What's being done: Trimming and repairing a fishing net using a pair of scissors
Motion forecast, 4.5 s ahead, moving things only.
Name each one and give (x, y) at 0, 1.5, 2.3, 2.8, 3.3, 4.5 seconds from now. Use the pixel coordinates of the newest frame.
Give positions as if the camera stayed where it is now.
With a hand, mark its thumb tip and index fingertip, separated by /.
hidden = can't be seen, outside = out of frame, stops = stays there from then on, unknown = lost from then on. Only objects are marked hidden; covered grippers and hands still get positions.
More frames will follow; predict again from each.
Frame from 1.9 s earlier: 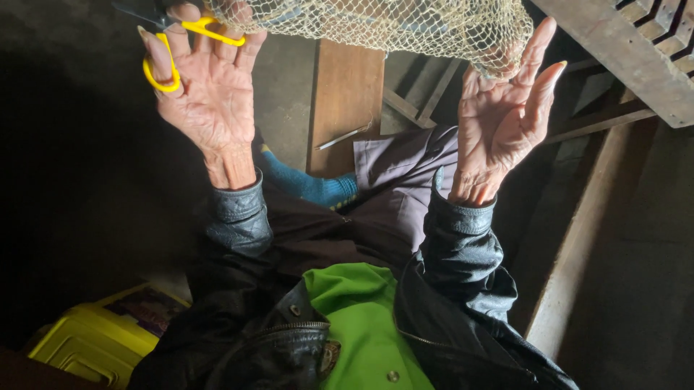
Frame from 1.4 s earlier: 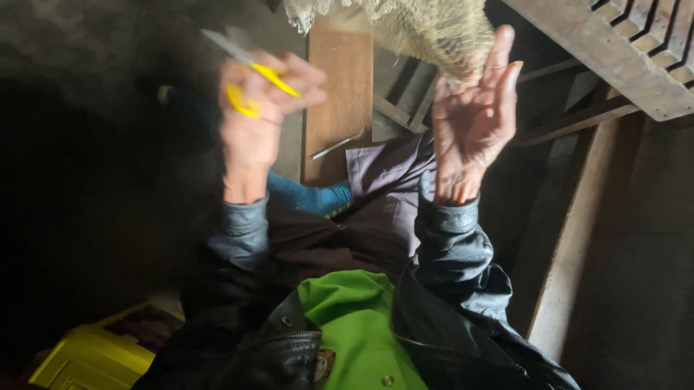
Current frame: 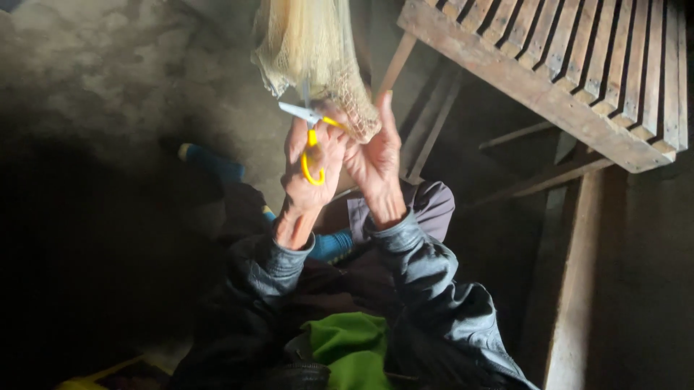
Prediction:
yellow-handled scissors: (314, 128) (283, 123) (267, 123) (327, 136) (320, 120) (272, 120)
beige fishing net: (320, 60) (383, 97) (374, 98) (369, 86) (354, 83) (372, 105)
left hand: (324, 156)/(331, 110) (294, 153)/(292, 138) (271, 137)/(288, 112) (336, 147)/(344, 128) (336, 147)/(331, 104) (280, 145)/(285, 131)
right hand: (387, 95)/(343, 83) (455, 116)/(459, 83) (455, 115)/(460, 80) (407, 119)/(416, 82) (397, 102)/(388, 79) (419, 140)/(425, 109)

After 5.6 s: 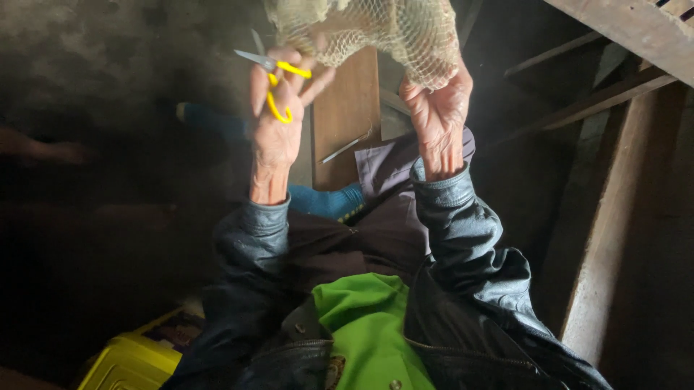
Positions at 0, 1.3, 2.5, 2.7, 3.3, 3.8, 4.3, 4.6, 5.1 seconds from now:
yellow-handled scissors: (273, 76) (261, 114) (266, 74) (264, 74) (346, 80) (288, 85) (199, 87) (212, 95) (233, 94)
beige fishing net: (374, 30) (329, 28) (384, 38) (383, 36) (382, 24) (351, 33) (346, 42) (363, 46) (359, 46)
left hand: (288, 100)/(287, 69) (278, 149)/(275, 100) (283, 100)/(278, 59) (273, 109)/(275, 64) (359, 104)/(363, 60) (307, 122)/(304, 78) (206, 106)/(223, 71) (210, 118)/(232, 76) (259, 128)/(260, 75)
right hand: (447, 45)/(433, 31) (364, 28)/outside (476, 41)/(470, 8) (470, 47)/(469, 20) (437, 48)/(434, 15) (432, 2)/outside (456, 50)/(433, 23) (431, 81)/(466, 28) (440, 63)/(442, 27)

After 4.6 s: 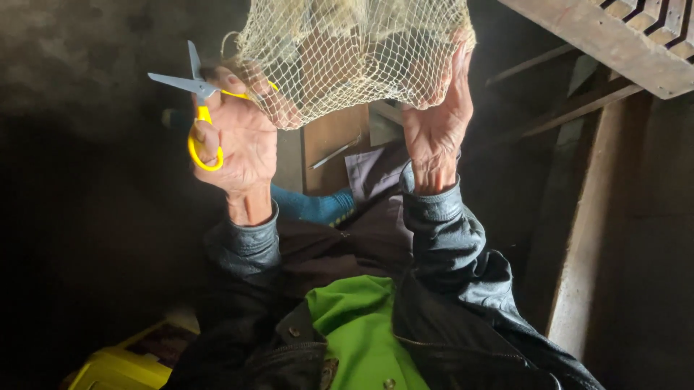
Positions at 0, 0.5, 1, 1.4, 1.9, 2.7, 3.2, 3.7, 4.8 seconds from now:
yellow-handled scissors: (206, 102) (226, 101) (306, 90) (284, 81) (290, 116) (296, 98) (256, 89) (247, 91) (248, 100)
beige fishing net: (352, 56) (348, 56) (367, 36) (331, 31) (314, 40) (384, 37) (357, 49) (349, 55) (358, 61)
left hand: (204, 124)/(226, 83) (251, 134)/(252, 82) (320, 110)/(332, 77) (304, 110)/(298, 55) (309, 147)/(304, 92) (314, 119)/(307, 78) (271, 111)/(271, 74) (264, 115)/(261, 74) (261, 128)/(262, 83)
right hand: (417, 90)/(449, 41) (425, 74)/(427, 40) (398, 47)/(390, 16) (379, 48)/(368, 18) (343, 43)/outside (472, 67)/(466, 40) (455, 82)/(434, 60) (440, 88)/(434, 64) (392, 125)/(435, 82)

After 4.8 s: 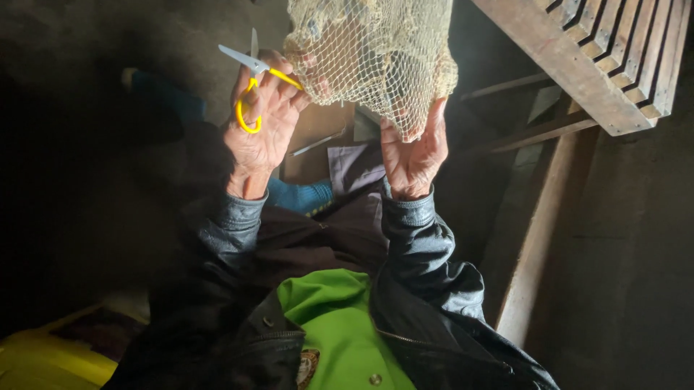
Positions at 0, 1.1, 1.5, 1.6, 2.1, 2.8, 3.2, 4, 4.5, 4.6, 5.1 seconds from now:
yellow-handled scissors: (256, 78) (358, 113) (337, 100) (327, 101) (210, 140) (169, 73) (208, 61) (364, 102) (324, 123) (312, 123) (236, 80)
beige fishing net: (371, 60) (390, 36) (373, 34) (365, 33) (320, 55) (368, 69) (381, 66) (402, 48) (347, 31) (352, 39) (403, 58)
left hand: (265, 110)/(274, 63) (375, 141)/(374, 101) (361, 131)/(353, 71) (348, 135)/(339, 71) (243, 130)/(231, 68) (193, 111)/(181, 46) (227, 91)/(224, 39) (377, 132)/(389, 88) (349, 157)/(339, 99) (321, 147)/(315, 115) (270, 135)/(284, 73)
right hand: (387, 128)/(436, 95) (434, 80)/(449, 45) (417, 67)/(394, 43) (415, 59)/(384, 30) (359, 41)/outside (497, 136)/(504, 109) (471, 138)/(494, 106) (435, 96)/(430, 65) (430, 24)/(383, 2) (414, 31)/outside (516, 102)/(538, 81)

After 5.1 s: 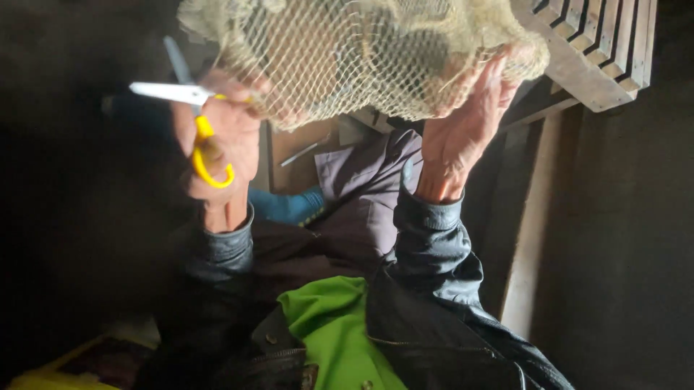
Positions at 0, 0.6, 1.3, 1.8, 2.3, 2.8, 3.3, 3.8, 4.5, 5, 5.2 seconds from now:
yellow-handled scissors: (200, 110) (237, 97) (254, 91) (270, 99) (168, 158) (177, 91) (182, 93) (278, 112) (237, 61) (205, 165) (114, 193)
beige fishing net: (363, 56) (377, 55) (380, 39) (325, 40) (265, 69) (352, 59) (351, 57) (352, 46) (309, 41) (238, 65) (202, 74)
left hand: (244, 158)/(246, 94) (262, 128)/(263, 79) (286, 104)/(281, 80) (280, 127)/(283, 72) (221, 180)/(202, 91) (201, 128)/(185, 74) (205, 113)/(198, 67) (294, 126)/(302, 95) (252, 81)/(261, 39) (180, 138)/(236, 80) (146, 158)/(153, 129)
right hand: (491, 78)/(512, 51) (493, 69)/(490, 40) (452, 48)/(427, 20) (386, 53)/(373, 36) (286, 62)/outside (433, 96)/(497, 64) (491, 78)/(484, 47) (386, 80)/(368, 58) (359, 71)/(335, 46) (315, 37)/(273, 26) (336, 35)/(305, 20)

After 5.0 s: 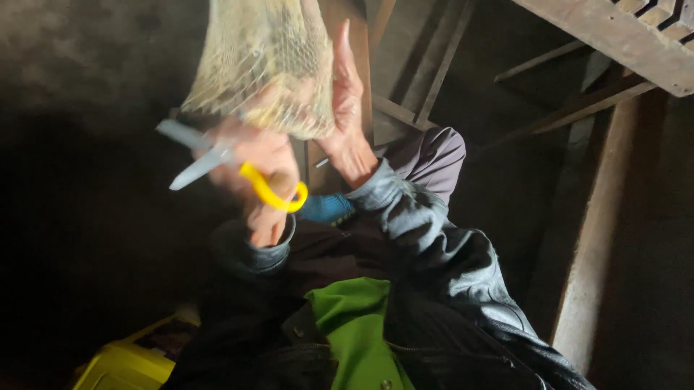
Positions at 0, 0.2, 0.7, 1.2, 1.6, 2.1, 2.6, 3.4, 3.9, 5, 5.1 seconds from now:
yellow-handled scissors: (232, 163) (152, 188) (159, 103) (169, 81) (209, 71) (325, 72) (244, 102) (147, 121) (179, 112) (222, 103) (221, 100)
beige fishing net: (266, 65) (232, 75) (338, 54) (321, 45) (337, 36) (376, 30) (333, 31) (321, 65) (337, 68) (357, 52) (359, 53)
left hand: (210, 137)/(263, 80) (180, 156)/(187, 128) (207, 143)/(183, 134) (198, 108)/(190, 102) (230, 98)/(224, 56) (335, 87)/(343, 61) (279, 143)/(239, 75) (180, 156)/(153, 113) (204, 139)/(183, 85) (247, 130)/(232, 86) (243, 124)/(228, 94)
right hand: (342, 34)/(300, 26) (364, 32)/(332, 18) (487, 71)/(489, 34) (470, 53)/(442, 24) (456, 47)/(422, 21) (433, 51)/(405, 32) (388, 53)/(430, 16) (460, 81)/(441, 46) (393, 124)/(448, 61) (422, 65)/(420, 45) (421, 77)/(423, 44)

